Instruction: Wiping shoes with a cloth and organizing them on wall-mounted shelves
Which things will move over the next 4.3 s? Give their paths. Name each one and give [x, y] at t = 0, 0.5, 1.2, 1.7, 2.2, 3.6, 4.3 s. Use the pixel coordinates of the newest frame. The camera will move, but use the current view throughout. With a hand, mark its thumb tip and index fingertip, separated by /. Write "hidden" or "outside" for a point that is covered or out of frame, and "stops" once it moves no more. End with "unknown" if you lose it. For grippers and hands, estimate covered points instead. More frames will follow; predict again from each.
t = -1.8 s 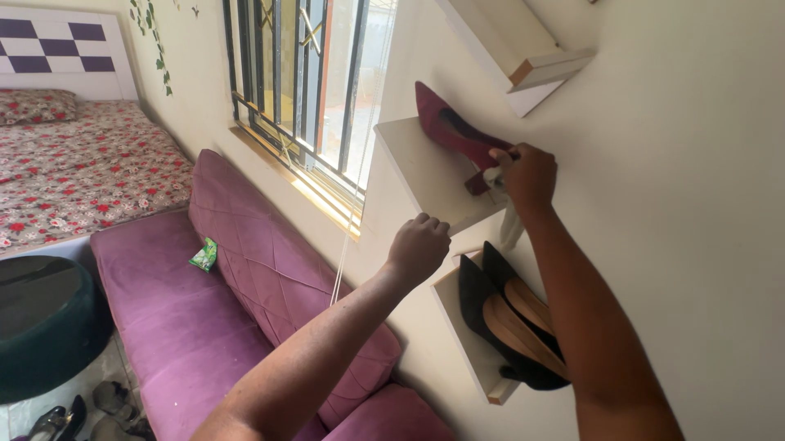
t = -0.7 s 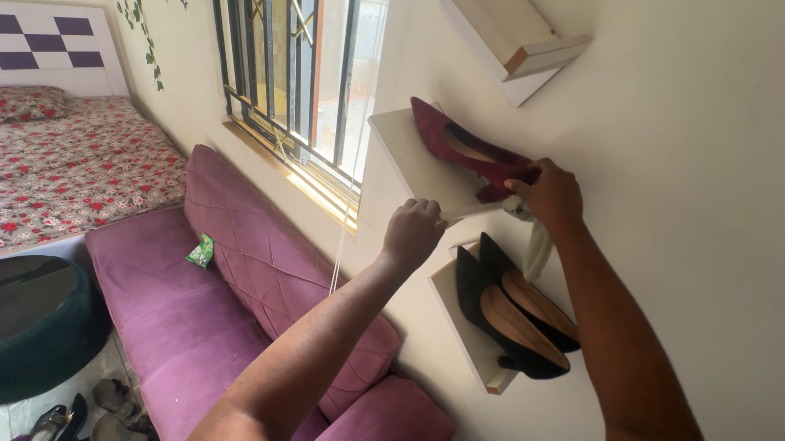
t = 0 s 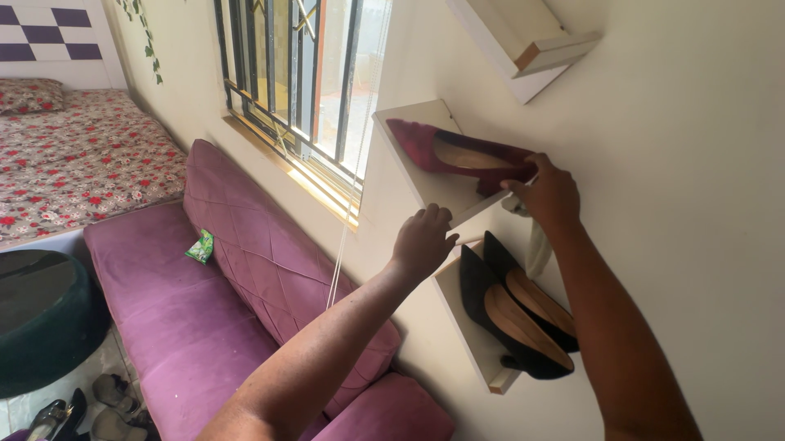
dark red block-heel shoe: [456, 156] [470, 145] [474, 138] [474, 146] [487, 138] [493, 171] [501, 178]
beige wiping cloth: [534, 235] [531, 228] [530, 225] [537, 232] [549, 221] [544, 263] [547, 268]
loose white shelf ledge strip: [478, 209] [475, 209] [474, 212] [472, 211] [468, 207] stops
left hand: [457, 239]/[446, 221] [448, 234]/[439, 225] [463, 239]/[443, 223] [451, 233]/[436, 214] [448, 232]/[436, 226] [443, 236]/[434, 206] [440, 235]/[428, 200]
right hand: [508, 182]/[528, 159] [507, 173]/[529, 172] [499, 170]/[525, 158] [505, 182]/[525, 165] [516, 175]/[538, 160] [512, 217]/[534, 201] [520, 222]/[543, 209]

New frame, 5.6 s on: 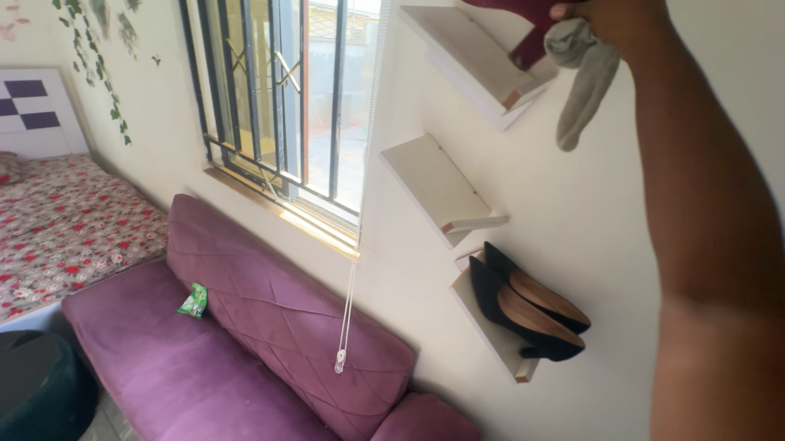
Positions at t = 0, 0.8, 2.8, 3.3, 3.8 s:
dark red block-heel shoe: [527, 15] [516, 27] [540, 60] hidden hidden
beige wiping cloth: [581, 76] [579, 87] [484, 308] outside outside
right hand: [549, 15]/outside [543, 40]/[566, 22] [469, 275]/[481, 267] outside outside

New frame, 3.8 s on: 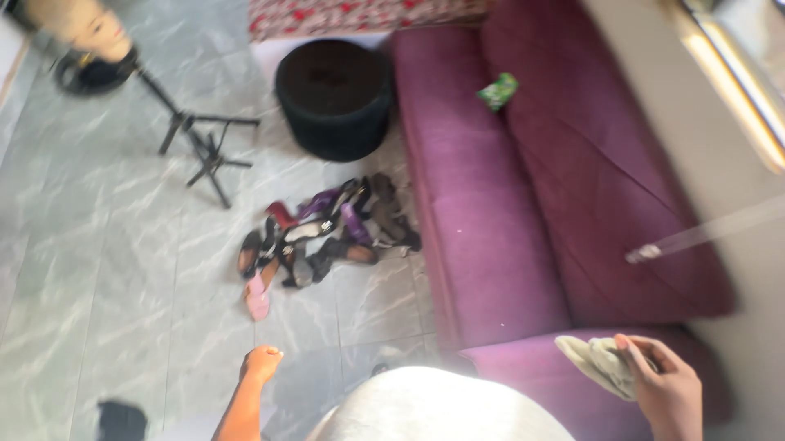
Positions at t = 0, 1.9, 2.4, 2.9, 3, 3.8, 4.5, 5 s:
dark red block-heel shoe: [280, 214] [268, 181] [244, 161] [198, 88] [178, 69] outside outside outside
beige wiping cloth: [601, 364] [287, 201] [275, 166] [253, 102] [240, 84] outside outside outside
right hand: [622, 342]/[622, 342] [281, 196]/[285, 195] [257, 175]/[259, 178] [226, 121]/[220, 117] [211, 105]/[210, 105] outside outside outside

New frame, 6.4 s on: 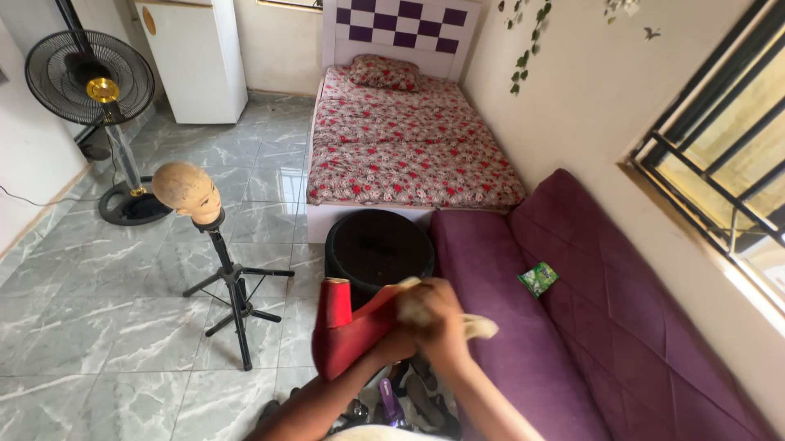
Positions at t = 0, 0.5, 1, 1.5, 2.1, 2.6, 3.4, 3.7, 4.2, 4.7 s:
dark red block-heel shoe: [356, 331] [371, 341] [367, 341] [372, 340] [416, 287] [401, 270] [368, 228] [408, 233] [378, 220] [405, 238]
beige wiping cloth: [435, 315] [408, 302] [417, 342] [415, 331] [442, 299] [419, 290] [373, 344] [426, 258] [393, 320] [424, 313]
left hand: [410, 335]/[423, 317] [413, 339]/[421, 327] [429, 336]/[427, 337] [438, 333]/[440, 332] [407, 297]/[390, 300] [370, 264]/[386, 270] [293, 203]/[339, 195] [345, 224]/[384, 214] [297, 204]/[345, 188] [322, 228]/[372, 217]
right hand: [412, 319]/[404, 297] [406, 297]/[392, 277] [416, 343]/[397, 326] [446, 336]/[445, 312] [445, 292]/[448, 280] [426, 304]/[432, 290] [381, 345]/[374, 329] [428, 259]/[433, 250] [397, 324]/[400, 300] [427, 305]/[432, 292]

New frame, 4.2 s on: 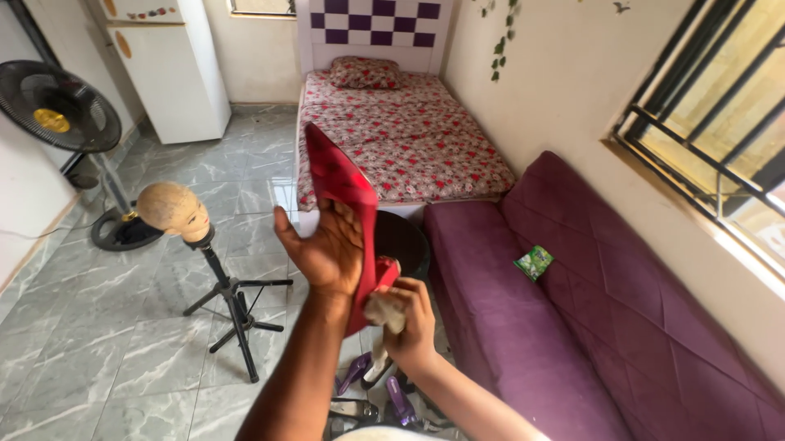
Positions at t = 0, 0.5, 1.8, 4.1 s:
dark red block-heel shoe: [358, 220] [387, 236] [495, 303] outside
beige wiping cloth: [384, 318] [414, 308] [448, 390] outside
left hand: [276, 212]/[321, 192] [303, 233]/[350, 218] [430, 259]/[474, 271] outside
right hand: [389, 322]/[390, 298] [417, 300]/[420, 287] [496, 365]/[456, 329] outside

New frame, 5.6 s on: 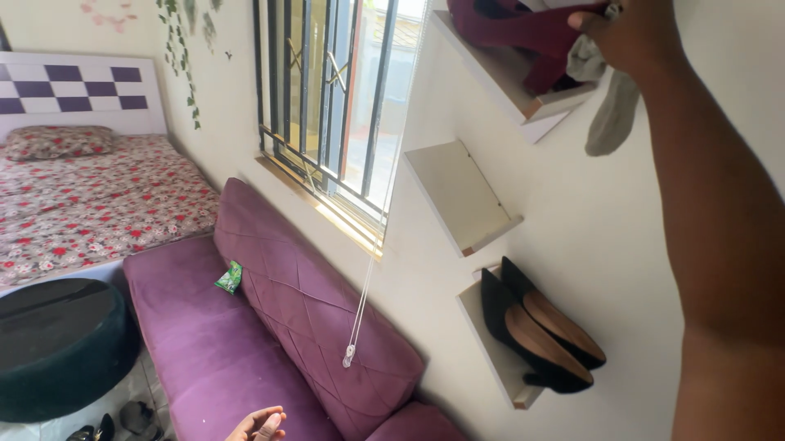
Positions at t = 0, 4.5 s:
beige wiping cloth: [607, 92] outside
left hand: [276, 416]/[279, 410] outside
right hand: [573, 23]/[592, 8] outside

